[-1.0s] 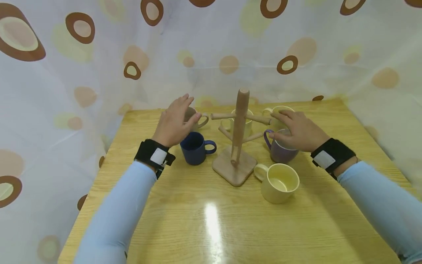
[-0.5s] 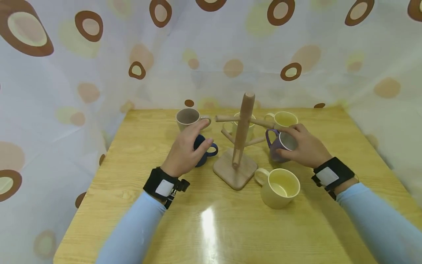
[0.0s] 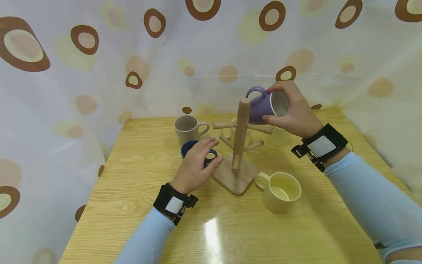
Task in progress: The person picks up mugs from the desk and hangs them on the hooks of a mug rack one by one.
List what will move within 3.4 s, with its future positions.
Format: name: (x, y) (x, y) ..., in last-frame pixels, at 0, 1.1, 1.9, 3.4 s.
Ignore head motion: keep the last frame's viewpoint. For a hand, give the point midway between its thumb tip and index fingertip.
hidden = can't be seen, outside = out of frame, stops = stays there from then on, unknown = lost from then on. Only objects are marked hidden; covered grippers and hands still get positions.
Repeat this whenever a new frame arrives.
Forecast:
purple mug: (267, 106) (240, 123) stops
large pale yellow mug: (281, 192) (281, 192) (277, 194) (261, 147)
left hand: (225, 149) (234, 146) (234, 153) (204, 139)
right hand: (270, 107) (275, 143) (277, 191) (279, 138)

